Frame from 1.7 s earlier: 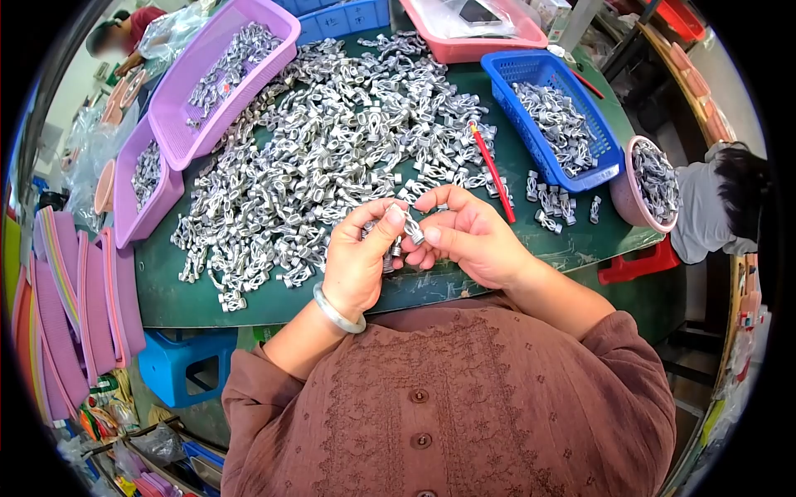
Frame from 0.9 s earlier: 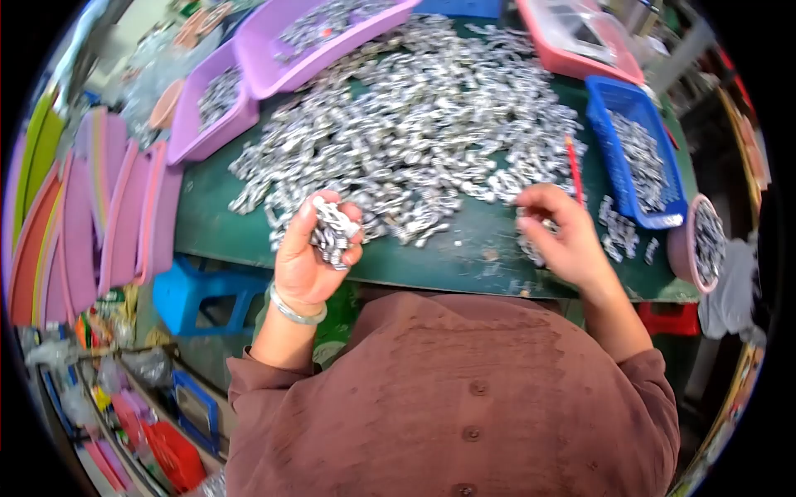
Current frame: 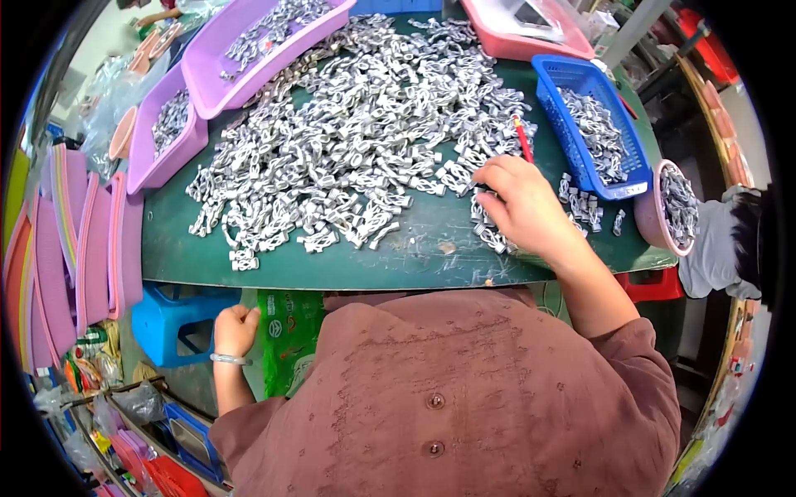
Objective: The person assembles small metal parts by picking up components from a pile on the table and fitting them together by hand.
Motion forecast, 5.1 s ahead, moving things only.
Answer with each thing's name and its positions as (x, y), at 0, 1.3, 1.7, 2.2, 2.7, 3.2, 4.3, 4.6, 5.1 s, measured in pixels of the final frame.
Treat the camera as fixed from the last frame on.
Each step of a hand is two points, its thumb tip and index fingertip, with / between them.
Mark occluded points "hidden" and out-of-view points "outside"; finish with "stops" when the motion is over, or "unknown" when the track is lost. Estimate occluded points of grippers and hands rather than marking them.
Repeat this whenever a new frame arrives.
small silver metal part: hidden (445, 201) (437, 199) (435, 200) (438, 200) (409, 214) (407, 210) (406, 206) hidden
left hand: (256, 311)/(248, 326) (440, 210)/(452, 185) (424, 192)/(437, 183) (421, 186)/(432, 207) (421, 187)/(440, 175) (403, 185)/(423, 180) (443, 212)/(445, 189) (440, 205)/(442, 184) (427, 190)/(438, 201)
right hand: (485, 198)/(484, 182) (453, 215)/(460, 198) (455, 217)/(455, 199) (465, 202)/(452, 190) (450, 222)/(452, 179) (468, 181)/(474, 174) (462, 200)/(453, 201) (465, 205)/(452, 200) (471, 198)/(450, 186)

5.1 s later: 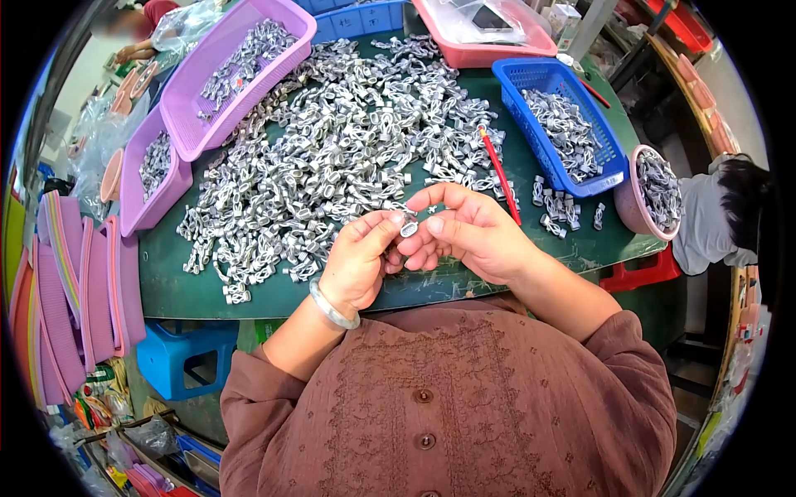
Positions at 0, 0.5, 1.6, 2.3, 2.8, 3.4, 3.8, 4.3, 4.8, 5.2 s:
small silver metal part: (408, 224) (339, 161) hidden hidden hidden hidden hidden hidden hidden hidden
small silver metal part: hidden hidden (406, 211) (402, 214) (400, 218) (398, 222) (398, 224) (406, 165) hidden hidden
left hand: (395, 215)/(406, 223) (321, 148)/(328, 151) (400, 241)/(397, 214) (389, 221)/(395, 210) (377, 205)/(391, 206) (379, 203)/(390, 217) (377, 203)/(389, 221) (369, 210)/(389, 204) (360, 232)/(376, 223) (363, 236)/(380, 228)
right hand: (432, 219)/(413, 210) (437, 219)/(423, 208) (419, 215)/(416, 204) (419, 224)/(421, 225) (419, 229)/(417, 227) (415, 227)/(413, 214) (415, 228)/(413, 215) (413, 165)/(410, 156) (360, 42)/(357, 36) (392, 126)/(390, 120)

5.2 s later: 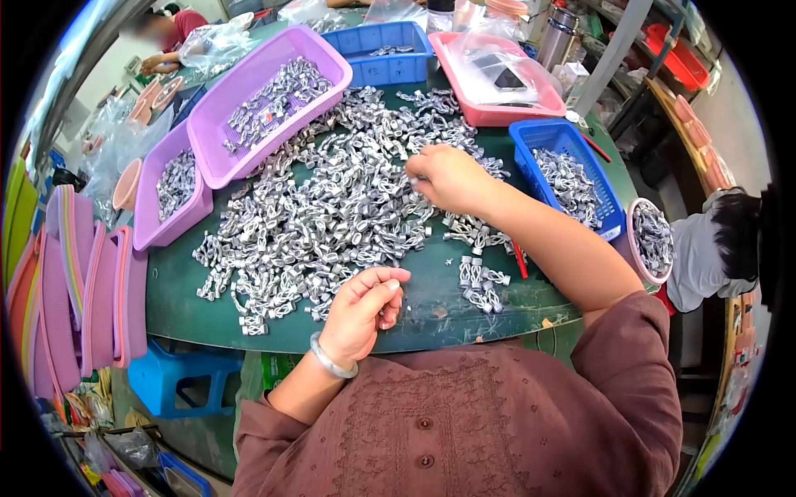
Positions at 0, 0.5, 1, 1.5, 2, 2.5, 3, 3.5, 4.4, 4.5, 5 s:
small silver metal part: hidden (414, 170) (385, 188) (354, 219) (353, 219) hidden hidden hidden hidden hidden hidden
left hand: (392, 283)/(407, 277) (399, 275)/(413, 270) (358, 232)/(370, 222) (338, 213)/(358, 223) (339, 212)/(364, 212) (361, 241)/(365, 216) (365, 248)/(368, 228) (261, 120)/(252, 111) (399, 243)/(402, 216) (399, 242)/(402, 217) (401, 244)/(409, 229)
right hand: (419, 182)/(418, 176) (417, 184)/(413, 169) (398, 195)/(394, 184) (374, 234)/(361, 207) (399, 221)/(389, 195) (422, 205)/(417, 186) (427, 202)/(422, 184) (420, 197)/(415, 179) (422, 229)/(412, 211) (423, 232)/(413, 213) (412, 244)/(403, 223)

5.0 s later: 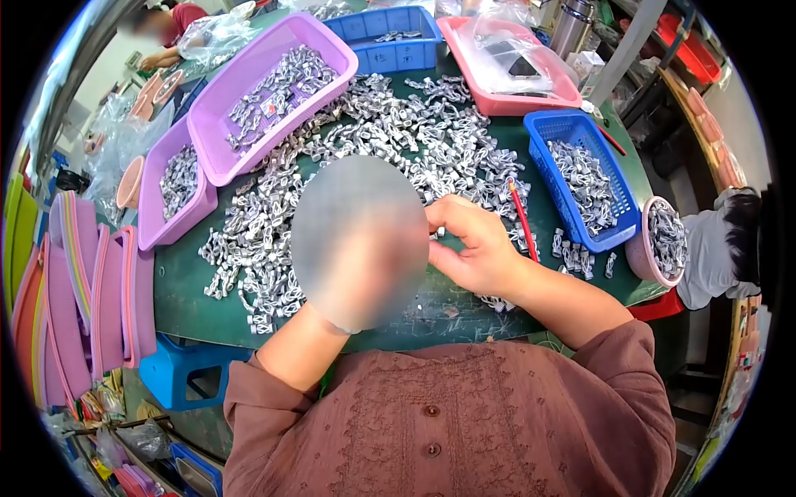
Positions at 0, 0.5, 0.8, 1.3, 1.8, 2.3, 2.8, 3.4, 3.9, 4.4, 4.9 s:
handful of silver metal parts: hidden hidden hidden (358, 272) (376, 277) (373, 269) (390, 287) (247, 140) (304, 197) (386, 275) (376, 262)
left hand: (412, 247)/(420, 230) (403, 224)/(422, 213) (389, 231)/(403, 229) (360, 235)/(363, 231) (413, 269)/(413, 247) (411, 261)/(406, 239) (399, 248)/(407, 254) (249, 108)/(255, 112) (368, 228)/(364, 221) (418, 270)/(422, 248) (413, 257)/(413, 245)
right hand: (423, 248)/(414, 227) (425, 248)/(428, 209) (431, 239)/(428, 209) (417, 242)/(416, 234) (426, 258)/(425, 246) (422, 267)/(426, 246) (419, 271)/(421, 239) (422, 223)/(418, 207) (422, 236)/(419, 225) (429, 265)/(434, 258) (428, 282)/(433, 264)

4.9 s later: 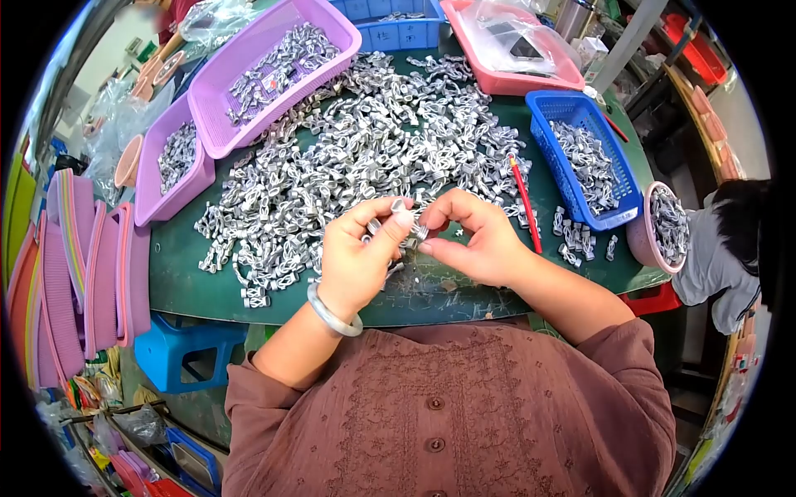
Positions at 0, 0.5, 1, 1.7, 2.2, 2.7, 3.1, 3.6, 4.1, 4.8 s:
handful of silver metal parts: (373, 229) (387, 251) (391, 252) (341, 238) (372, 243) (382, 262) (391, 261) (393, 262) (392, 263) (342, 248)
small silver metal part: hidden hidden hidden hidden (403, 224) (420, 234) (415, 227) (413, 229) (414, 229) hidden
left hand: (411, 224)/(411, 212) (392, 208)/(413, 215) (393, 212)/(411, 202) (331, 208)/(345, 201) (411, 236)/(406, 214) (419, 246)/(423, 217) (398, 221)/(409, 225) (397, 222)/(413, 229) (404, 224)/(422, 211) (326, 217)/(340, 212)
right hand: (426, 248)/(432, 229) (430, 245)/(428, 218) (428, 243)/(432, 211) (412, 229)/(416, 220) (422, 241)/(421, 226) (431, 240)/(436, 219) (430, 249)/(427, 219) (432, 256)/(428, 225) (435, 249)/(430, 212) (417, 241)/(421, 231)

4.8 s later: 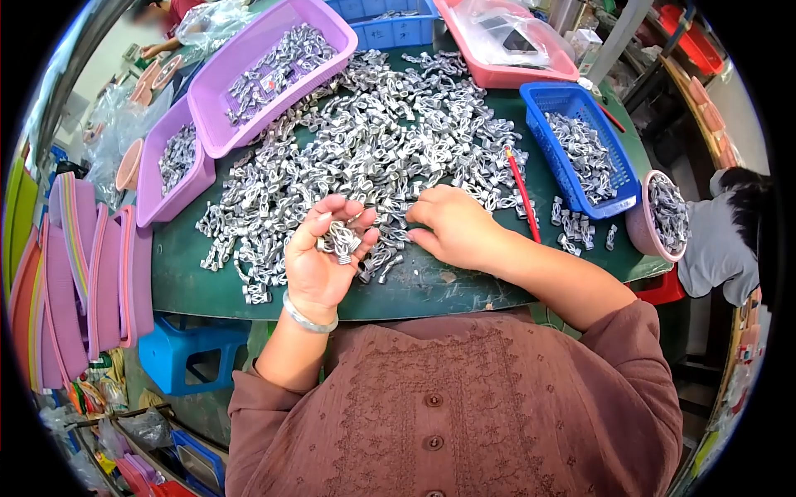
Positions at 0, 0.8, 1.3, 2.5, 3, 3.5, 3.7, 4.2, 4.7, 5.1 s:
handful of silver metal parts: (340, 240) (364, 243) (364, 231) (391, 253) (287, 161) (187, 198) (174, 319) hidden hidden hidden
small silver metal part: hidden hidden hidden hidden hidden hidden hidden hidden (378, 259) (419, 240)
left hand: (324, 210)/(338, 205) (401, 234)/(395, 214) (395, 212)/(398, 216) (387, 211)/(408, 208) (269, 126)/(292, 125) (169, 170)/(189, 160) (155, 299)/(167, 291) (266, 371)/(257, 369) (367, 265)/(364, 246) (412, 254)/(413, 221)
right hand: (415, 233)/(419, 223) (416, 225)/(414, 221) (428, 222)/(423, 220) (420, 243)/(424, 212) (430, 232)/(433, 220) (420, 237)/(416, 221) (395, 229)/(386, 218) (394, 229)/(393, 223) (409, 266)/(394, 255) (426, 248)/(422, 223)

